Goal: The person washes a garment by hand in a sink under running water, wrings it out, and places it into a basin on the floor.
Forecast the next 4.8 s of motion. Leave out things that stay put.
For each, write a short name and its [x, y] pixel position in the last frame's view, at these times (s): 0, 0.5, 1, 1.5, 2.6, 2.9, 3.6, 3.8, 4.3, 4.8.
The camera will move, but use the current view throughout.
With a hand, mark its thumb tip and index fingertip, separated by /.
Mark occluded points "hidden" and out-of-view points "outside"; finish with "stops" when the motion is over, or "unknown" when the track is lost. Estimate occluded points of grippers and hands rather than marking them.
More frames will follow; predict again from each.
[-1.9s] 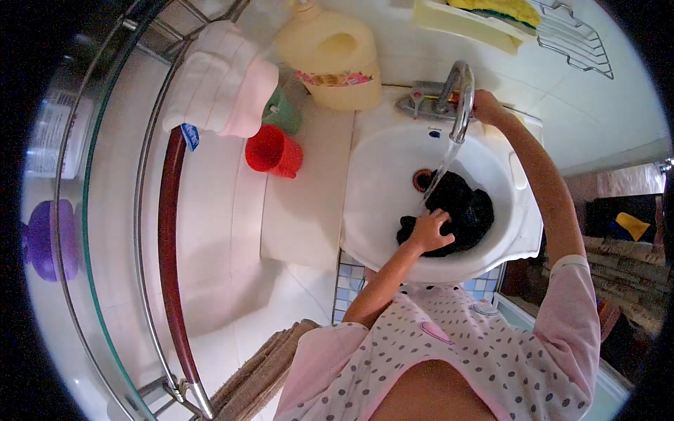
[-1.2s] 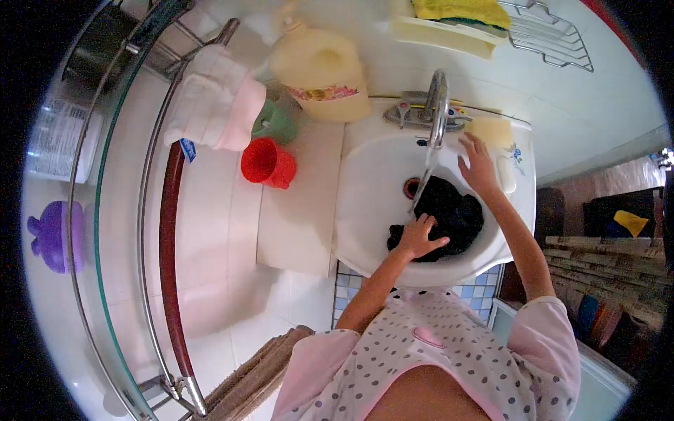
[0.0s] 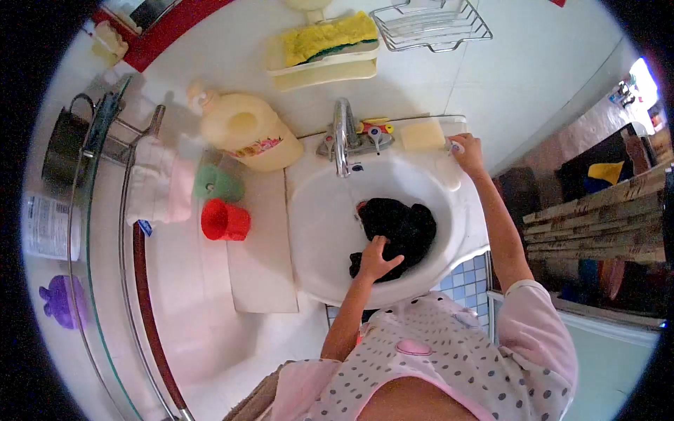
black garment: [400, 232] [398, 232] [391, 234] [380, 238] [398, 249] [402, 233] [413, 240] stops
round metal drain stopper: [454, 147] [446, 147] [377, 209] [360, 212] stops
left hand: [402, 256]/[387, 243] [400, 256]/[384, 242] [399, 261]/[388, 244] [408, 272]/[405, 253] [404, 248]/[386, 225] [403, 248]/[382, 225] [415, 252]/[391, 231] stops
right hand: [456, 147]/[455, 137] [443, 141]/[448, 143] [386, 210]/[390, 202] [366, 210]/[366, 206] [365, 215]/[366, 207] [374, 164]/[381, 143] [381, 143]/[365, 132] [384, 136]/[375, 129] [352, 170]/[337, 162] [322, 152]/[313, 143]

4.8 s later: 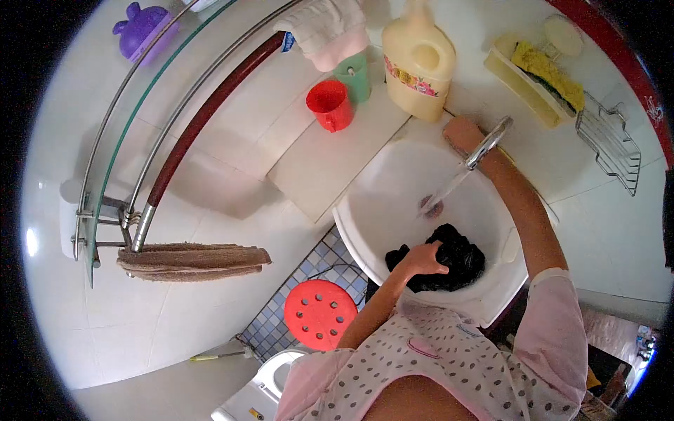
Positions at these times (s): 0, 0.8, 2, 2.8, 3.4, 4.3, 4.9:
black garment: [449, 258] [444, 261] [446, 273] [444, 272] [439, 266] stops
left hand: [444, 272]/[438, 242] [443, 268]/[438, 241] [445, 279]/[448, 249] [445, 279]/[443, 254] [428, 247]/[404, 230] [418, 234]/[393, 218] unknown
right hand: [452, 136]/[451, 123] [458, 250]/[465, 240] [458, 255]/[469, 253] [452, 252]/[462, 248] stops

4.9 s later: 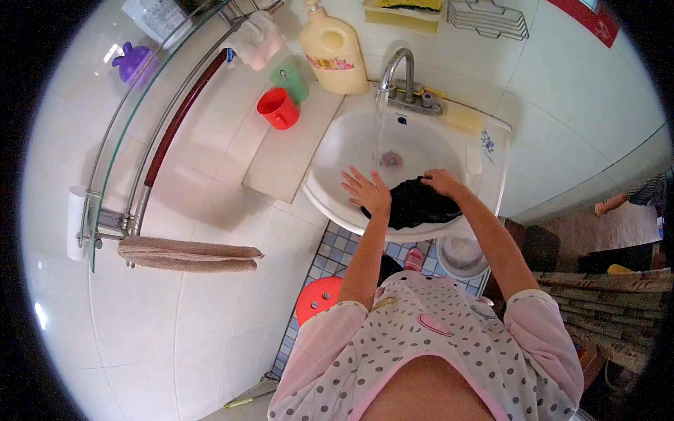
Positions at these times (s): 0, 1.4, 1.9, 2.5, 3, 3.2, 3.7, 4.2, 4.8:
black garment: [418, 204] [418, 206] [419, 203] [417, 200] [415, 187] [415, 187] [415, 187] [415, 187] [406, 186]
right hand: [421, 182]/[426, 181] [416, 185]/[420, 180] [418, 184]/[425, 182] [419, 180]/[429, 175] [434, 106]/[439, 104] [425, 110]/[429, 104] [398, 100]/[402, 97] [372, 107]/[373, 103] [406, 186]/[418, 165]

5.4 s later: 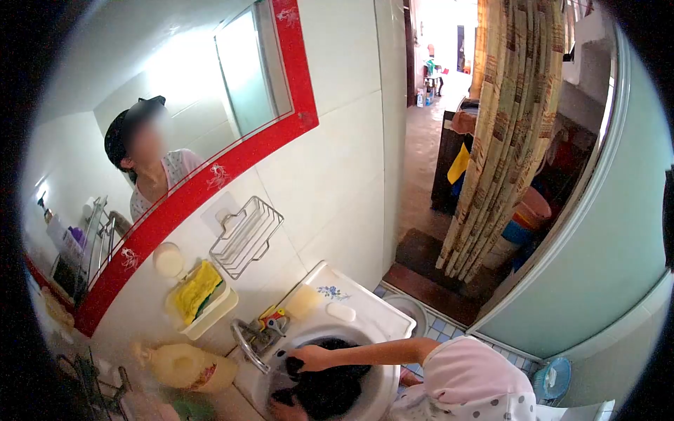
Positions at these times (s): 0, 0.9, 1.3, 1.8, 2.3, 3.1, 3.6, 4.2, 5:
black garment: [324, 383] [293, 384] [296, 382] [304, 380] [297, 378] [300, 377] [291, 381] [308, 374] [304, 380]
left hand: [295, 399]/[275, 400] [284, 391]/[284, 391] [304, 388]/[289, 383] [328, 386]/[302, 380] [314, 383]/[302, 382] [317, 381]/[301, 376] [315, 372]/[310, 359] [315, 375]/[296, 372] [310, 392]/[303, 384]
right hand: [300, 373]/[290, 355] [268, 357]/[270, 350] [335, 380]/[314, 366] [337, 381]/[326, 368] [340, 381]/[314, 366] [323, 371]/[322, 361] [322, 350]/[307, 341] [348, 343]/[348, 342] [351, 351]/[339, 341]

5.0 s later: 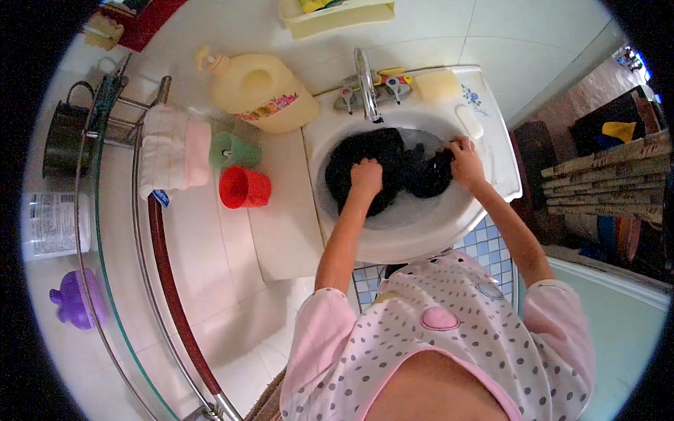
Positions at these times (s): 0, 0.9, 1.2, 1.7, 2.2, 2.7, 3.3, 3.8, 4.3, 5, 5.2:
black garment: [388, 166] [377, 169] [374, 169] [370, 171] [374, 167] [388, 165] [390, 166] [400, 168] [402, 165] [392, 168] [389, 165]
left hand: [378, 183]/[377, 170] [400, 193]/[395, 187] [407, 206]/[398, 191] [410, 211]/[396, 198] [346, 186]/[338, 173] [374, 189]/[346, 183] [373, 198]/[364, 196] [391, 187]/[389, 192] [386, 188]/[383, 183] [381, 190]/[370, 192] [375, 182]/[388, 183]
right hand: [450, 170]/[446, 150] [428, 189]/[419, 162] [424, 184]/[423, 161] [422, 190]/[418, 169] [396, 185]/[385, 160] [409, 135]/[409, 131] [392, 195]/[388, 179] [400, 163]/[413, 142] [435, 157]/[434, 152] [398, 194]/[393, 184] [395, 168]/[392, 163]

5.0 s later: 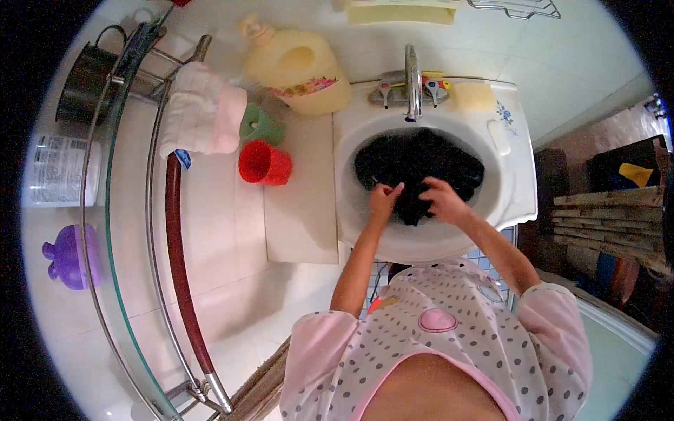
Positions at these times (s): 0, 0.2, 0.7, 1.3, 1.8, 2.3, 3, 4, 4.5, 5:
black garment: [418, 168] [417, 166] [417, 170] [417, 169] [415, 168] [419, 167] [418, 172] [413, 168] [400, 166] [402, 168]
left hand: [404, 188]/[391, 188] [400, 180]/[412, 182] [400, 206]/[392, 199] [402, 210]/[395, 190] [405, 202]/[393, 166] [411, 207]/[404, 174] [405, 192]/[397, 158] [410, 172]/[377, 155] [395, 172]/[394, 164] [391, 172]/[395, 163]
right hand: [422, 195]/[417, 185] [425, 170]/[421, 164] [461, 146]/[467, 140] [420, 211]/[412, 190] [418, 204]/[419, 176] [431, 203]/[424, 169] [439, 192]/[422, 158] [427, 165]/[421, 147] [426, 158]/[426, 152] [430, 156]/[431, 137]

